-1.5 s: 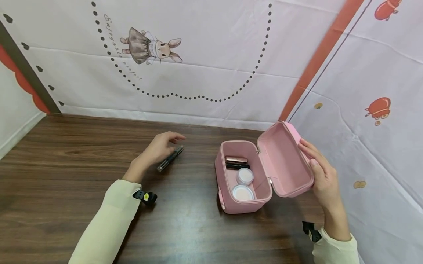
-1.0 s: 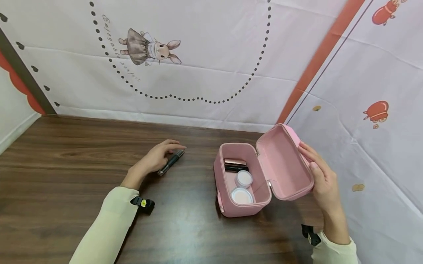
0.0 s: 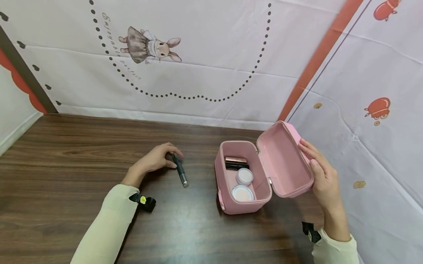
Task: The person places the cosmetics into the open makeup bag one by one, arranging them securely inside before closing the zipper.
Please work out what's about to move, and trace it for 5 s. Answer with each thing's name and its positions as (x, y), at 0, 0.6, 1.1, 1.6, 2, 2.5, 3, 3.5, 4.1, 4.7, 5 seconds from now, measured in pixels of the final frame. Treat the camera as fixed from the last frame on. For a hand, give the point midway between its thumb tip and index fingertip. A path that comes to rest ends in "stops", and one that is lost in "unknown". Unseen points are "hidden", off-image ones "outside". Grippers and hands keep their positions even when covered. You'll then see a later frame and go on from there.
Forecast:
dark cosmetic pen with silver tip: (180, 169) (180, 174) (182, 173) (183, 173) (186, 164) (198, 156) (217, 154) (230, 156) (232, 162) (230, 171) (229, 174)
left hand: (176, 163) (176, 169) (177, 169) (177, 167) (179, 160) (189, 151) (210, 145) (225, 145) (230, 151) (231, 161) (229, 164)

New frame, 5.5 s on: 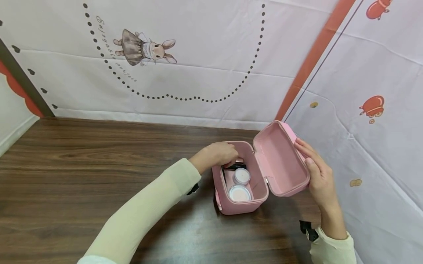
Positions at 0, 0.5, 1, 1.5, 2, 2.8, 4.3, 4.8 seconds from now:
pink makeup case with silver handle: (243, 177) (243, 177) (242, 177) (242, 177) (242, 177) (240, 177) (244, 172) (240, 167)
left hand: (222, 164) (227, 162) (230, 158) (221, 165) (222, 169) (220, 168) (219, 168) (216, 161)
right hand: (300, 152) (300, 152) (300, 152) (299, 152) (289, 154) (265, 157) (219, 175) (214, 168)

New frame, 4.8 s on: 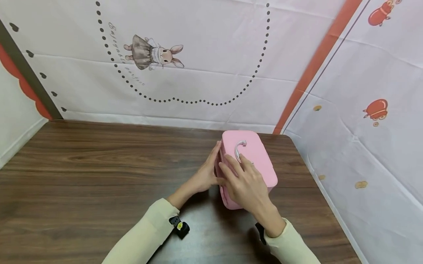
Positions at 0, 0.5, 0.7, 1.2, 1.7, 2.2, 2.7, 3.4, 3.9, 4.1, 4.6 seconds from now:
pink makeup case with silver handle: (247, 168) (241, 160) (240, 158) (235, 154) stops
right hand: (222, 169) (226, 152) (235, 147) (270, 163) (250, 168) (243, 171) (244, 174) (239, 182) (236, 183) (237, 183) (240, 181)

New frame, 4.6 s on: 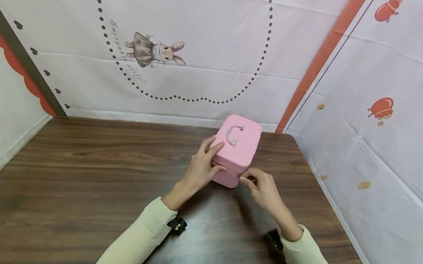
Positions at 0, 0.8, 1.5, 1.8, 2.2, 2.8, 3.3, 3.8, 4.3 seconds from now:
left hand: (224, 156) (225, 159) (215, 160) (213, 159) (217, 159) (218, 160) (222, 163) (225, 163) (227, 163)

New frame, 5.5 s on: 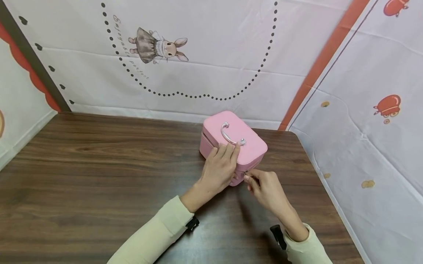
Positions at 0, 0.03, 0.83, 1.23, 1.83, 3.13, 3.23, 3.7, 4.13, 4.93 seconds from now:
left hand: (234, 158) (234, 157) (235, 157) (235, 154) (214, 137) (216, 144) (217, 144) (218, 147) (220, 147) (222, 147)

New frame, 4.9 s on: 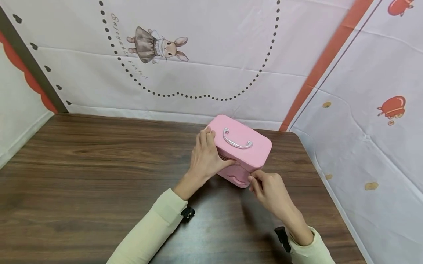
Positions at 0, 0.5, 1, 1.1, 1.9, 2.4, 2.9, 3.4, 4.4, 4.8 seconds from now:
left hand: (223, 149) (224, 149) (226, 150) (227, 151) (227, 153) (220, 147) (211, 149) (213, 152) (221, 158) (222, 159)
right hand: (248, 181) (247, 180) (247, 179) (247, 178) (246, 177) (247, 176) (248, 175) (251, 173) stops

